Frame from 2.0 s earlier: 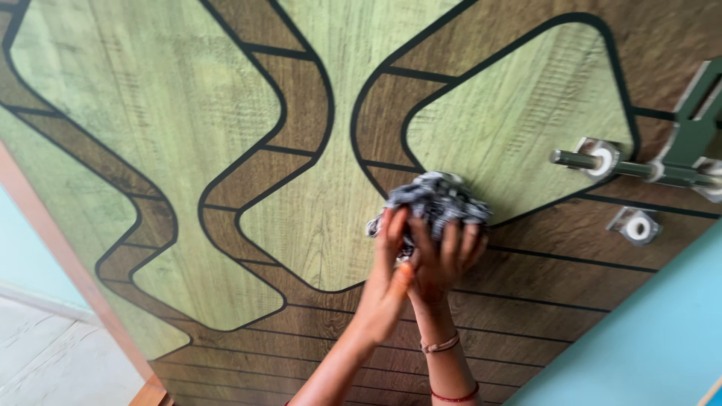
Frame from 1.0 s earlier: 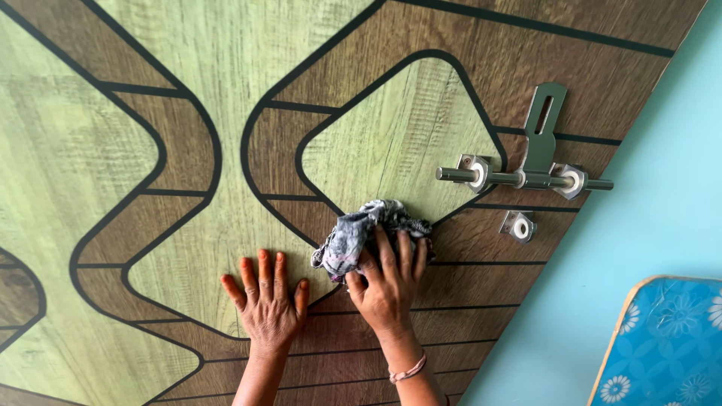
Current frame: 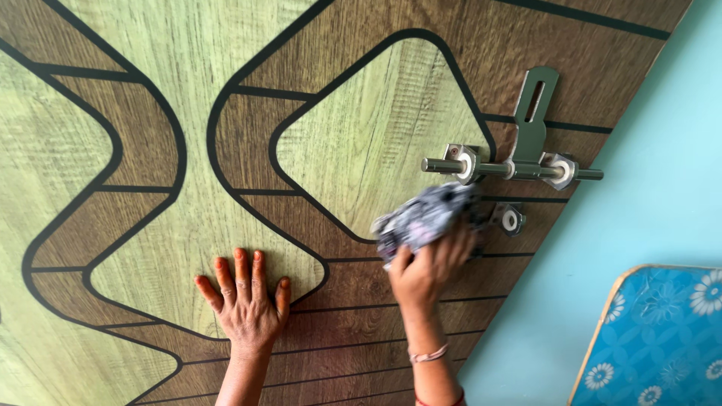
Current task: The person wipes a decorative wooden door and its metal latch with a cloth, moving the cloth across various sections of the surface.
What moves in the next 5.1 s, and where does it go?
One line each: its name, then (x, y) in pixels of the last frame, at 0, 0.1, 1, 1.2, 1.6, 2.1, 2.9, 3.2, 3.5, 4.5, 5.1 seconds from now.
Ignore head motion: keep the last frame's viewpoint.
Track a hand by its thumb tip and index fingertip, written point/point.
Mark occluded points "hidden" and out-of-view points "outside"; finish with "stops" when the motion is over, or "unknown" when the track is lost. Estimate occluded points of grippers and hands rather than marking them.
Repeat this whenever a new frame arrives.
grey patterned cloth: (423, 220) (420, 231) (535, 214) (508, 261) (476, 314) (499, 251) (504, 278) (414, 284) (357, 299) (453, 278) (315, 243)
right hand: (413, 234)/(435, 215) (407, 247)/(426, 227) (520, 229)/(534, 207) (496, 273)/(522, 258) (468, 316)/(491, 315) (482, 255)/(510, 243) (487, 279)/(509, 270) (402, 297)/(420, 277) (349, 317)/(357, 302) (440, 288)/(455, 269) (301, 269)/(313, 241)

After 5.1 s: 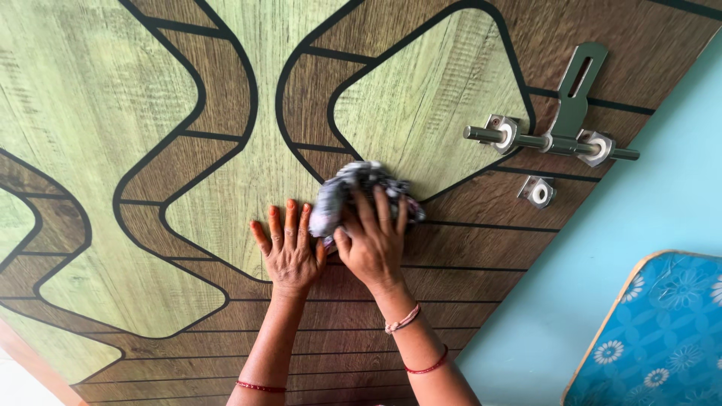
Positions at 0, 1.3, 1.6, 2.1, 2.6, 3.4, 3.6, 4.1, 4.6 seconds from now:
grey patterned cloth: (359, 196) (305, 39) (417, 6) (461, 31) (543, 33) (670, 35) (678, 44) (654, 50) (602, 57)
left hand: (325, 234)/(305, 204) (326, 233)/(307, 206) (325, 233)/(307, 206) (324, 234)/(304, 207) (324, 235)/(305, 207) (484, 151)/(487, 132) (468, 151)/(487, 134) (473, 149)/(495, 133) (483, 150)/(493, 135)
right hand: (343, 219)/(356, 195) (273, 74)/(297, 23) (399, 4)/outside (441, 35)/outside unknown

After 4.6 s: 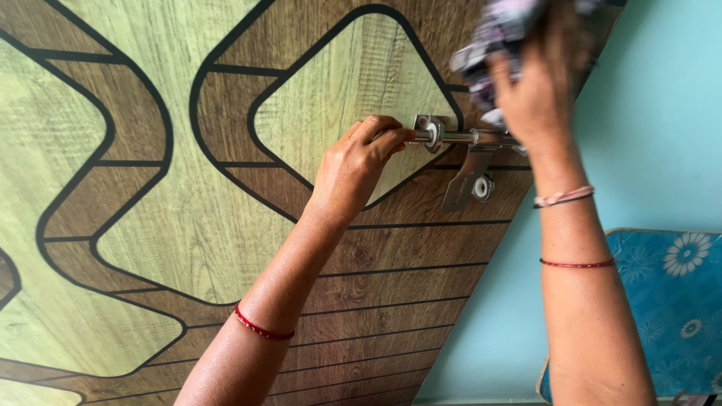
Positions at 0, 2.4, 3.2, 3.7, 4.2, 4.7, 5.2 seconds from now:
grey patterned cloth: (508, 45) (573, 13) (562, 148) (531, 149) (487, 129) (477, 148) (476, 162)
metal sliding latch bolt with handle: (483, 141) (471, 137) (471, 137) (470, 138) (442, 133) (437, 132) (447, 131)
left hand: (403, 147)/(409, 132) (297, 113)/(273, 52) (286, 105)/(266, 52) stops
right hand: (485, 68)/(525, 19) outside (556, 143)/(558, 113) (538, 156)/(545, 131) (480, 156)/(495, 130) (470, 162)/(491, 138) (468, 178)/(485, 166)

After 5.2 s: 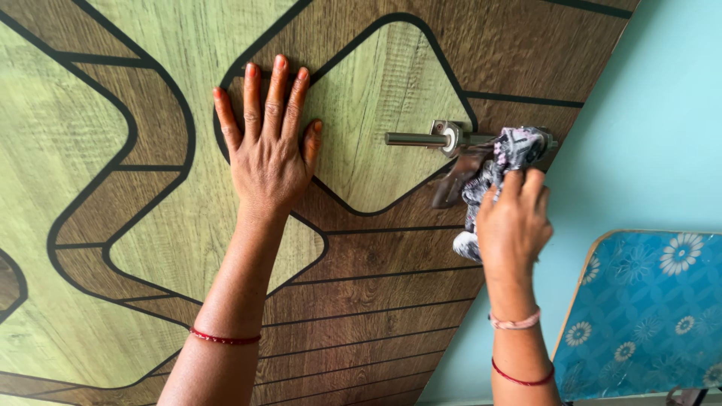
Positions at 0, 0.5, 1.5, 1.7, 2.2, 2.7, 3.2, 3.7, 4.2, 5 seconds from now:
grey patterned cloth: (499, 171) (447, 190) (459, 243) (506, 218) (472, 233) (484, 188) (417, 228) (402, 126) (344, 257) (413, 210)
metal sliding latch bolt with handle: (472, 142) (474, 149) (474, 149) (474, 149) (474, 149) (474, 149) (474, 149) (474, 149) (474, 149) (488, 152)
left hand: (318, 120)/(301, 70) (319, 127)/(303, 77) (320, 124)/(302, 75) (320, 124)/(303, 74) (320, 125)/(305, 76) (317, 125)/(301, 75) (316, 127)/(301, 78) stops
right hand: (490, 187)/(508, 175) (423, 214)/(444, 194) (453, 253)/(469, 243) (500, 222)/(508, 212) (460, 246)/(468, 240) (475, 207)/(483, 195) (407, 249)/(410, 227) (404, 154)/(401, 122) (340, 272)/(320, 258) (413, 239)/(416, 196)

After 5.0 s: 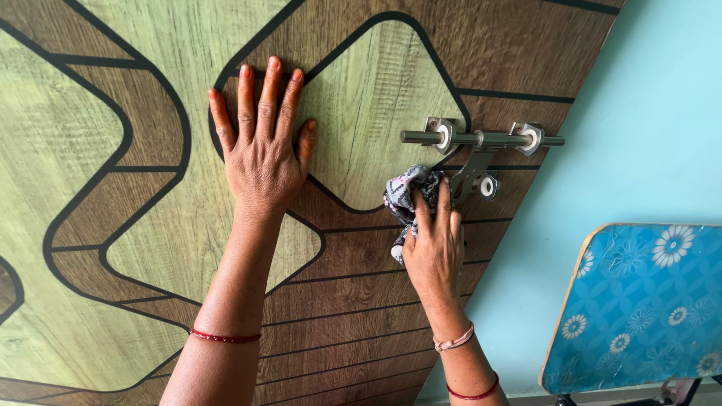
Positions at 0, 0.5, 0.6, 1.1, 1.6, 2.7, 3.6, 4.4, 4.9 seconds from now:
grey patterned cloth: (413, 201) (430, 202) (421, 202) (366, 182) (294, 296) (522, 167) (457, 295) (400, 282) (413, 182)
metal sliding latch bolt with handle: (487, 141) (504, 146) (495, 135) stops
left hand: (313, 121)/(295, 70) (312, 121)/(295, 71) (312, 119)/(295, 70) (304, 149)/(292, 99) (297, 162)/(286, 117) (288, 165)/(272, 125) (293, 167)/(281, 125) (294, 174)/(282, 132) (289, 175)/(277, 133)
right hand: (413, 230)/(416, 187) (420, 230)/(430, 194) (403, 231)/(414, 212) (352, 200)/(352, 183) (266, 313)/(260, 296) (507, 181)/(521, 161) (439, 302)/(447, 289) (379, 292)/(381, 275) (394, 195)/(405, 168)

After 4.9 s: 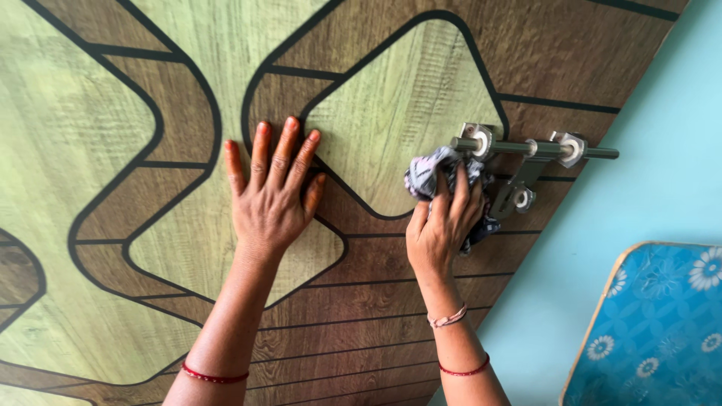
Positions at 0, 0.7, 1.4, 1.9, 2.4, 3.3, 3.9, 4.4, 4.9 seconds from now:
grey patterned cloth: (446, 186) (372, 163) (387, 164) (372, 125) (225, 117) (390, 150) (49, 139) (169, 175) (329, 188)
left hand: (321, 172)/(314, 128) (381, 225)/(383, 189) (439, 190)/(418, 146) (413, 155)/(407, 112) (275, 135)/(246, 94) (422, 179)/(418, 139) (114, 158)/(60, 111) (211, 187)/(182, 151) (365, 208)/(360, 174)
right hand: (425, 198)/(439, 171) (395, 188)/(383, 152) (439, 171)/(456, 143) (455, 162)/(469, 141) (458, 160)/(466, 138) (438, 182)/(442, 154) (421, 182)/(442, 145) (427, 177)/(443, 140) (433, 178)/(448, 143)

